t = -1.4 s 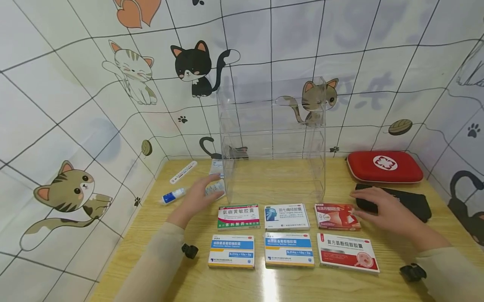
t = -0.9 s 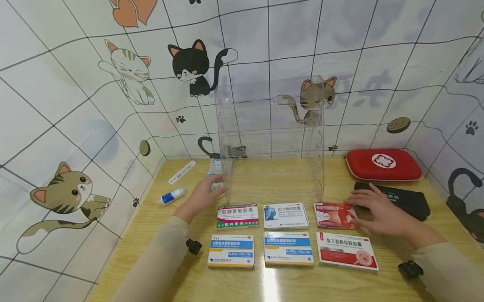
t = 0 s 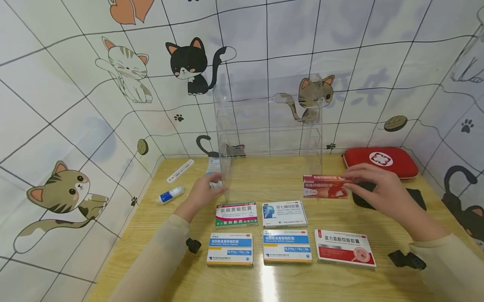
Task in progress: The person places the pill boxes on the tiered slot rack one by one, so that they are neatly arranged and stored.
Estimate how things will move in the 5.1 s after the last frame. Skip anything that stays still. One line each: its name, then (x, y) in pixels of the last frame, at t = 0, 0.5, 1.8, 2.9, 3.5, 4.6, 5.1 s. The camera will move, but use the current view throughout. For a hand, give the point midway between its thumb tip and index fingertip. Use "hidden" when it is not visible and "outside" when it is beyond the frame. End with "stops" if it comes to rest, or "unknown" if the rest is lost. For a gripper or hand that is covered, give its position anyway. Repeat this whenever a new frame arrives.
red pill box: (325, 187) (284, 105) (237, 91) stops
white and red pill box: (345, 248) (345, 248) (345, 248) (345, 248) (345, 247) (326, 132) (299, 64)
right hand: (347, 184) (304, 99) (271, 111) (353, 234) (361, 244) (349, 129) (320, 57)

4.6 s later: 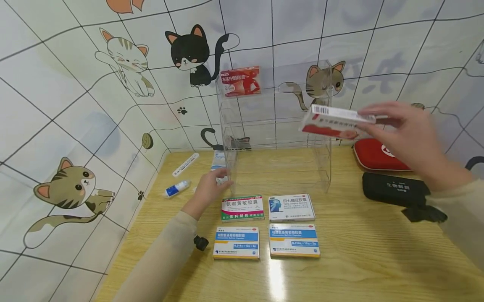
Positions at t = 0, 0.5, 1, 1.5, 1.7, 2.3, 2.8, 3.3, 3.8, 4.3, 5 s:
white and red pill box: (337, 123) (307, 49) (300, 68) (301, 73) stops
white pill box with blue head picture: (291, 208) (291, 208) (291, 208) (291, 208) (291, 208) (291, 208) (291, 207) (293, 208) (289, 191) (269, 119) (246, 107)
right hand: (362, 120) (331, 40) (320, 56) (320, 77) (314, 114) (310, 197) (311, 204) (313, 206) (309, 185) (295, 111) (268, 99)

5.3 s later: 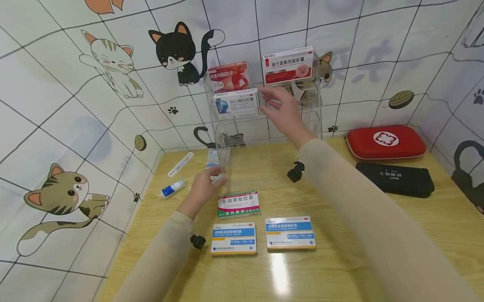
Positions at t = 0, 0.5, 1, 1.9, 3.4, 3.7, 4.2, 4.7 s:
blue, white and yellow pill box: (290, 234) (290, 234) (290, 234) (291, 232) (287, 89) (287, 92) stops
right hand: (262, 99) (286, 170) (308, 228) (312, 223) (309, 77) (307, 83) (310, 87) (273, 161)

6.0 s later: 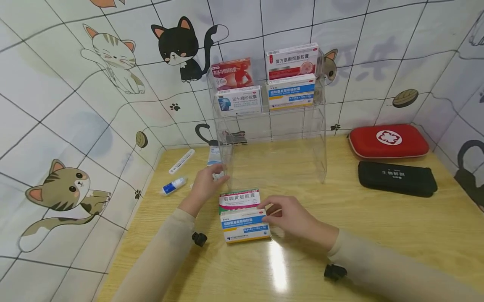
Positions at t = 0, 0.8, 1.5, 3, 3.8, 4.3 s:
blue, white and yellow pill box: (245, 226) (247, 118) (245, 126) stops
white, pink and green pill box: (240, 200) (240, 200) (240, 200) (239, 202) (246, 204) (265, 171)
right hand: (262, 215) (268, 112) (263, 120) (257, 202) (264, 197) (287, 165)

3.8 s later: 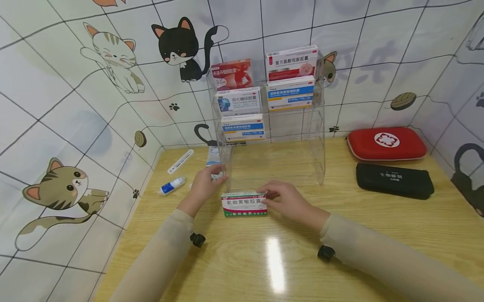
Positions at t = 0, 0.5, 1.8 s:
white, pink and green pill box: (244, 205) (264, 172) (288, 122)
right hand: (262, 198) (286, 166) (311, 116)

